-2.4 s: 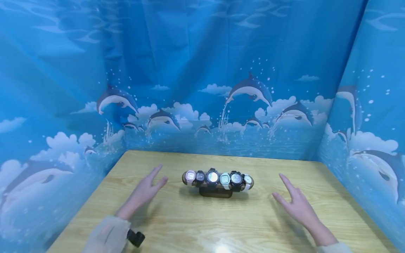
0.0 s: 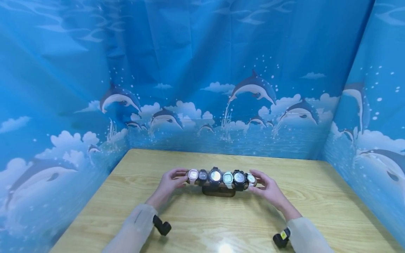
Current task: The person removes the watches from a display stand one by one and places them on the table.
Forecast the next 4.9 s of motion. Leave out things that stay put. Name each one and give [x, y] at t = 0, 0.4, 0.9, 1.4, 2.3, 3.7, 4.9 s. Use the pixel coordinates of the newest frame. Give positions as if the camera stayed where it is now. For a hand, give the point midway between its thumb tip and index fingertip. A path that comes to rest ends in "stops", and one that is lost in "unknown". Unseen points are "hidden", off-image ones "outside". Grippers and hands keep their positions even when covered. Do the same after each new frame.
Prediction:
white round-faced watch: [251, 180] [251, 180] [252, 180] [252, 180] [254, 180] [264, 179] [257, 188]
right hand: [249, 179] [247, 180] [247, 180] [247, 180] [251, 180] [261, 179] [254, 188]

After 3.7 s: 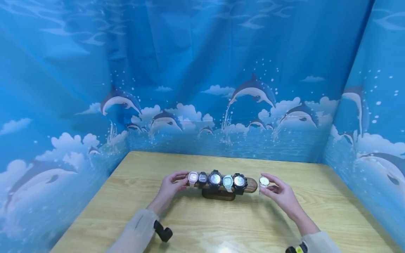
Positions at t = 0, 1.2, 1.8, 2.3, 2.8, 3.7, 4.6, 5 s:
white round-faced watch: [264, 182] [257, 190] [249, 196] [242, 199] [233, 205] [225, 215] [222, 222] [224, 224]
right hand: [261, 182] [254, 191] [246, 196] [238, 199] [229, 205] [221, 214] [219, 220] [224, 214]

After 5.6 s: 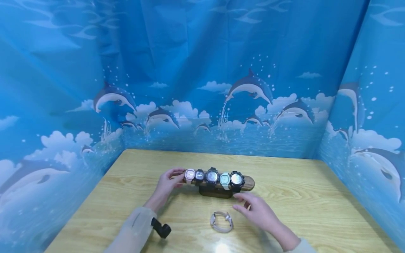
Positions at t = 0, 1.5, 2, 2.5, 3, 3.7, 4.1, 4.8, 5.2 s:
large black sports watch: [237, 180] [237, 180] [237, 180] [237, 179] [237, 179] [239, 178] [240, 179] [244, 179] [246, 179]
right hand: [233, 203] [245, 179] [239, 178] [234, 179] [234, 178] [235, 178] [237, 178] [240, 179] [242, 178]

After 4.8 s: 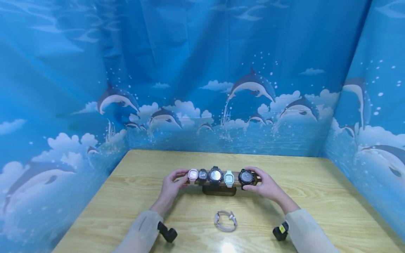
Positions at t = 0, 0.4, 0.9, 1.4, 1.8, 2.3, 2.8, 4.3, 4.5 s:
large black sports watch: [247, 178] [249, 178] [251, 178] [254, 179] [257, 180] [259, 181] [262, 183] [265, 196] [264, 199]
right hand: [243, 178] [245, 177] [248, 178] [251, 178] [254, 179] [256, 180] [260, 182] [263, 196] [262, 199]

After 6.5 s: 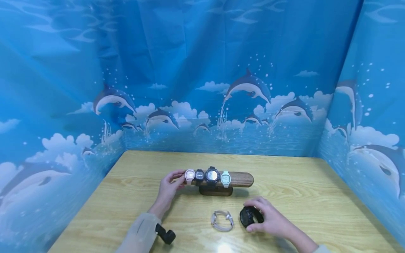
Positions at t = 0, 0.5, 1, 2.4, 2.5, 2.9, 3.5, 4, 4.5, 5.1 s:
right hand: [245, 217] [245, 219] [248, 213] [244, 184] [242, 182] [236, 176] [230, 177] [227, 178] [223, 179] [221, 181]

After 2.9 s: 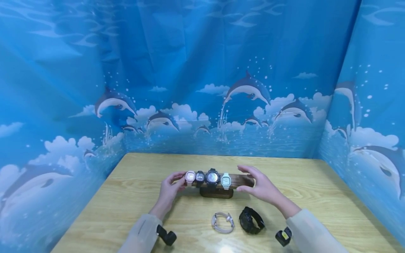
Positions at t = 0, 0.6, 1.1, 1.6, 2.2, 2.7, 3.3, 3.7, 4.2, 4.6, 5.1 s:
mint green digital watch: [226, 181] [226, 181] [226, 181] [226, 181] [226, 181] [227, 181] [228, 181] [230, 181] [234, 181] [239, 181] [245, 181]
right hand: [236, 178] [230, 178] [227, 179] [223, 180] [222, 182] [222, 182] [223, 181] [225, 181] [229, 181] [234, 181] [239, 181]

